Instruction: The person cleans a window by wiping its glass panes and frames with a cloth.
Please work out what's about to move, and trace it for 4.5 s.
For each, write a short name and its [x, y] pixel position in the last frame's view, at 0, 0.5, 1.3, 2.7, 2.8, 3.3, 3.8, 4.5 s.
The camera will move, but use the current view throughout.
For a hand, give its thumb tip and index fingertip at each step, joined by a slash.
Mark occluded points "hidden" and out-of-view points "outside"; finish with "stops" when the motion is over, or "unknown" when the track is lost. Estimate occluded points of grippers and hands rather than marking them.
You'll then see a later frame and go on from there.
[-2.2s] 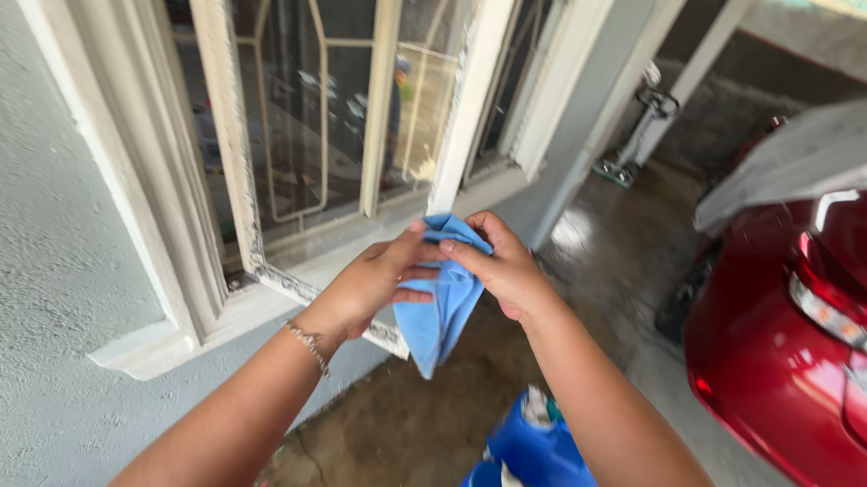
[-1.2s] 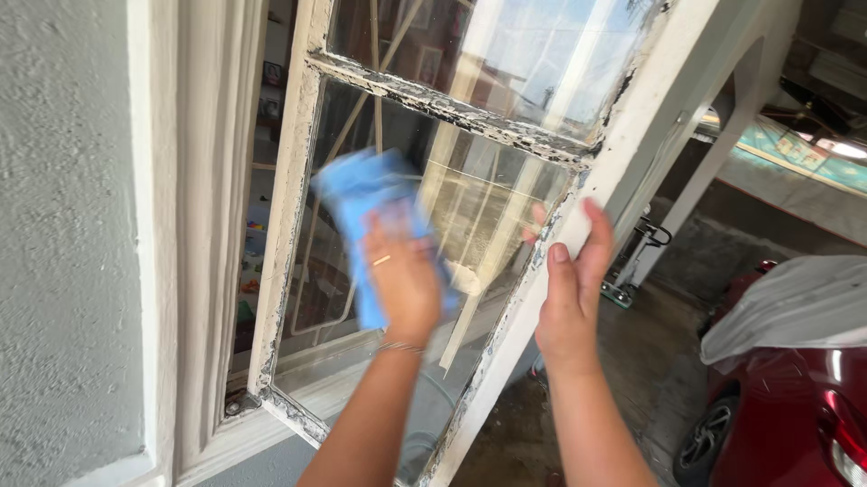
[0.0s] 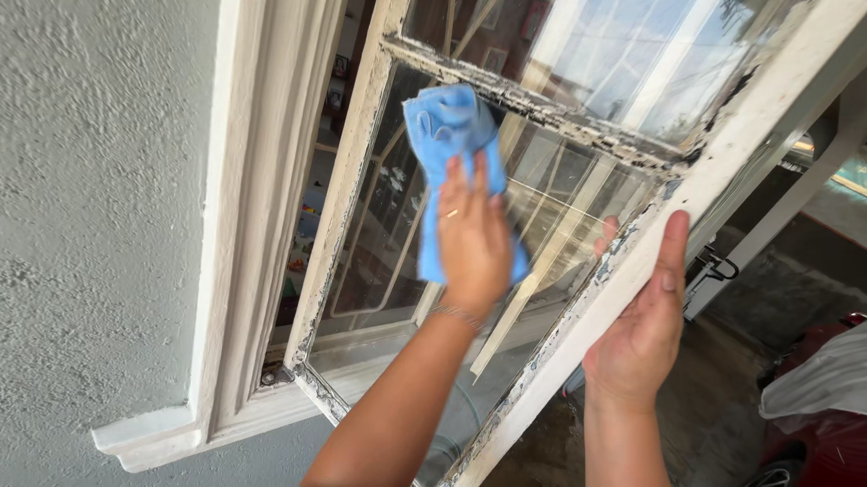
blue cloth: [461, 183] [387, 288] [576, 216] [506, 261] [611, 281] [572, 348] [421, 451] outside
white-framed glass casement window sash: [522, 142] [509, 164] [488, 153] [414, 145] [414, 145] [413, 196] [333, 234] [269, 280]
left hand: [476, 208]/[456, 174] [417, 279]/[394, 258] [557, 295]/[589, 245] [485, 304]/[493, 249] [561, 331]/[574, 278] [526, 349]/[494, 281] [430, 413]/[431, 310] [385, 477]/[308, 363]
right hand: [666, 273]/[672, 212] [656, 278]/[670, 215] [687, 300]/[664, 224] [564, 348]/[613, 278] [594, 398]/[632, 299] [579, 370]/[592, 305] [452, 415]/[408, 342] [316, 390]/[295, 337]

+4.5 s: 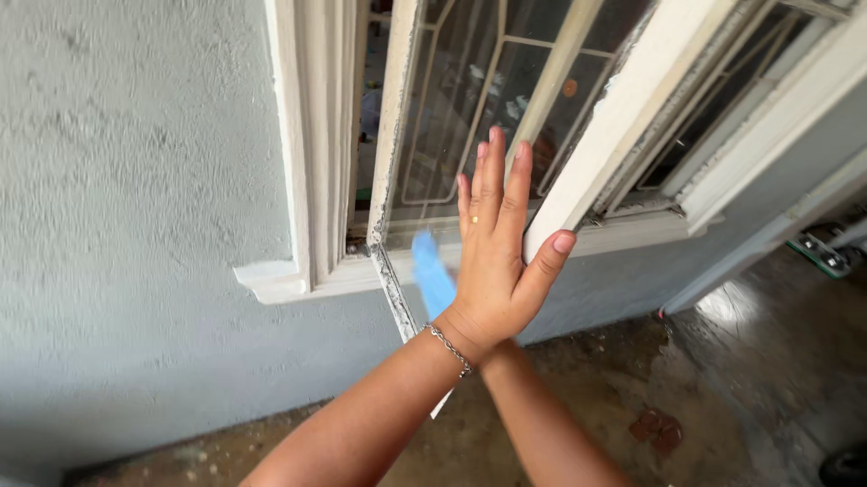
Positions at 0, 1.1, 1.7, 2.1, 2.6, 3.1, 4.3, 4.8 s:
blue cloth: [436, 277] [404, 248] outside outside [417, 30] [427, 157] [385, 117] [349, 140]
white-framed glass casement window sash: [508, 68] outside outside outside outside outside outside outside
left hand: [570, 236]/[517, 151] outside outside outside outside outside outside outside
right hand: [503, 199]/[481, 168] [379, 156]/[385, 94] outside outside [422, 22]/outside [425, 197]/[407, 139] [395, 99]/[362, 59] [350, 133]/[337, 98]

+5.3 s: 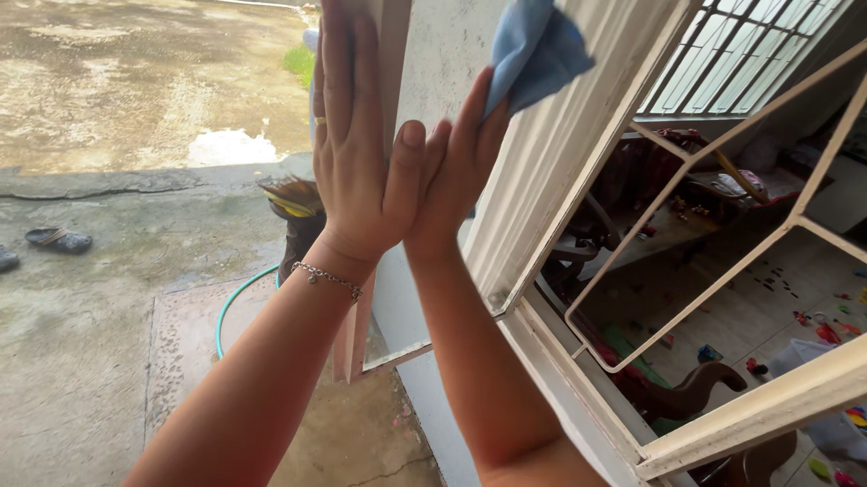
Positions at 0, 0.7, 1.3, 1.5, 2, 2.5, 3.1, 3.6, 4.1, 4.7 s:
blue cloth: [522, 81] [536, 236] [734, 52] outside hidden hidden hidden hidden hidden hidden
white-framed glass casement window sash: [515, 61] [533, 55] outside outside hidden hidden hidden hidden outside outside
left hand: [411, 125]/[351, 39] [437, 152]/[384, 66] outside unknown
right hand: [437, 132]/[489, 93] [546, 225]/[561, 217] [710, 45]/outside outside unknown

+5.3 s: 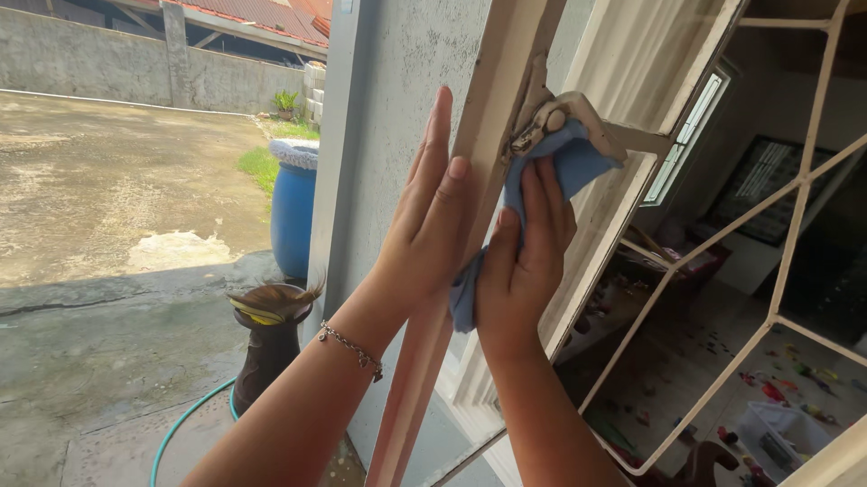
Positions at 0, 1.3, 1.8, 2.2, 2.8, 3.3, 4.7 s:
blue cloth: [535, 196] [458, 384] outside outside outside outside outside
white-framed glass casement window sash: [583, 149] [544, 187] [714, 278] [754, 327] [763, 343] [852, 323] [861, 331]
left hand: [464, 163]/[445, 95] [409, 194]/[423, 158] [731, 373]/[699, 258] outside outside/[732, 482] outside outside
right hand: [513, 222]/[528, 181] [477, 349]/[470, 331] outside/[757, 454] outside outside/[757, 470] outside outside

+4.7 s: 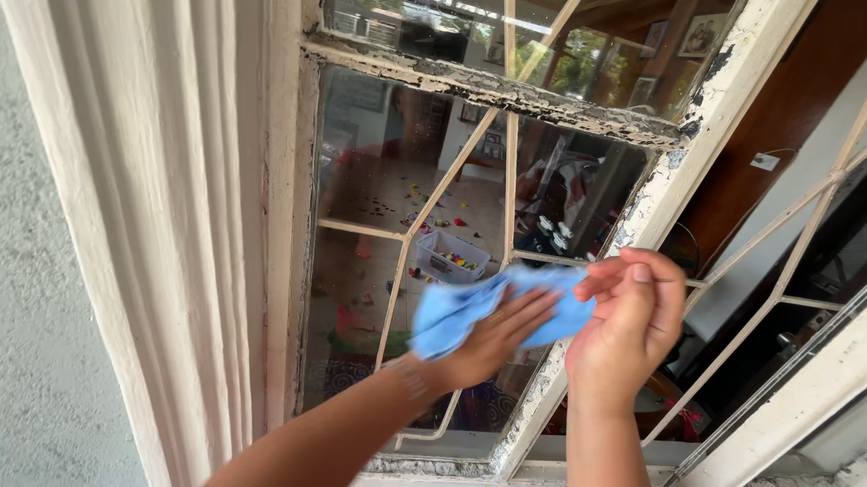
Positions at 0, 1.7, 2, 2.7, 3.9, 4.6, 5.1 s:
blue cloth: [499, 311] [466, 238] [416, 415] [431, 313] [311, 417] [529, 299] [408, 426]
white-framed glass casement window sash: [494, 122] [454, 187] [456, 187] [426, 225] [441, 188] [437, 229] [463, 182]
left hand: [508, 338]/[550, 309] [478, 280]/[509, 225] [421, 423]/[452, 407] [448, 348]/[466, 311] [338, 389]/[299, 394] [549, 339]/[563, 299] [417, 444]/[435, 425]
right hand: [639, 270]/[628, 255] [564, 274]/[551, 263] [539, 313]/[527, 305] [522, 312]/[512, 303] [502, 342]/[489, 336] [595, 329]/[580, 322] [598, 335]/[583, 328]

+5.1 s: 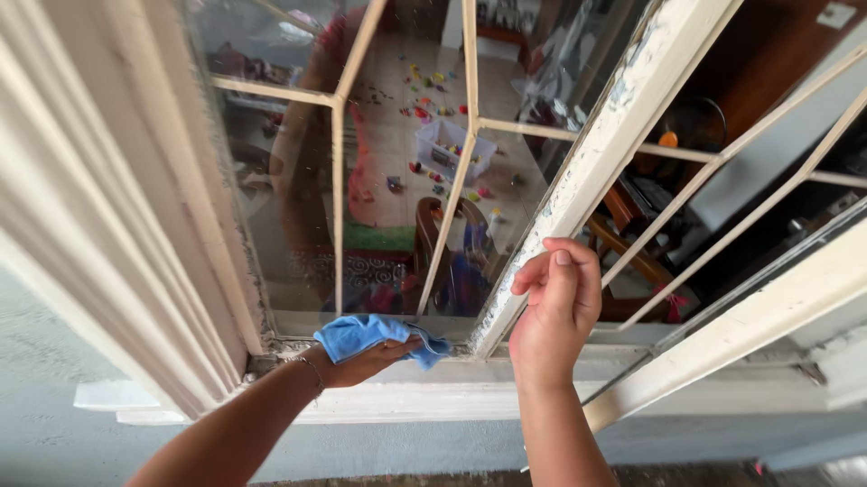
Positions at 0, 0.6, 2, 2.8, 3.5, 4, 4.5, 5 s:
blue cloth: [379, 340] outside hidden hidden hidden hidden hidden hidden
white-framed glass casement window sash: [413, 68] outside stops
left hand: [388, 355]/[406, 339] outside unknown
right hand: [563, 258]/[548, 250] outside unknown

